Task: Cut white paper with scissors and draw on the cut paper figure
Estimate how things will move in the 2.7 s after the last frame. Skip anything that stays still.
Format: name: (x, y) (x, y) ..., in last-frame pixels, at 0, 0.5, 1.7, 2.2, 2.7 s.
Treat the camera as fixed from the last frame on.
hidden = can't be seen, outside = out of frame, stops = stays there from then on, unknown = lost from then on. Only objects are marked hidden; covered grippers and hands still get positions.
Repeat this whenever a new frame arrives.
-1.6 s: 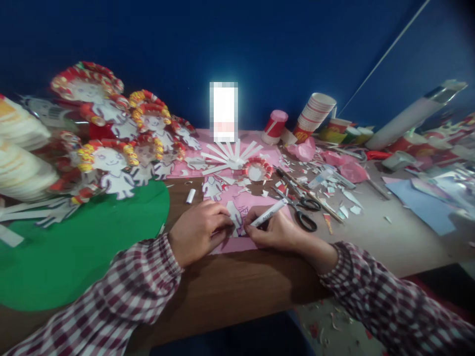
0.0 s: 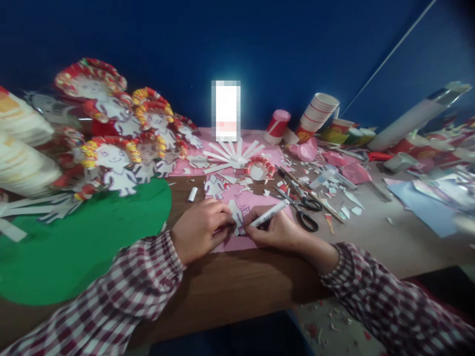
white marker pen: (269, 213) (278, 209) (268, 215) stops

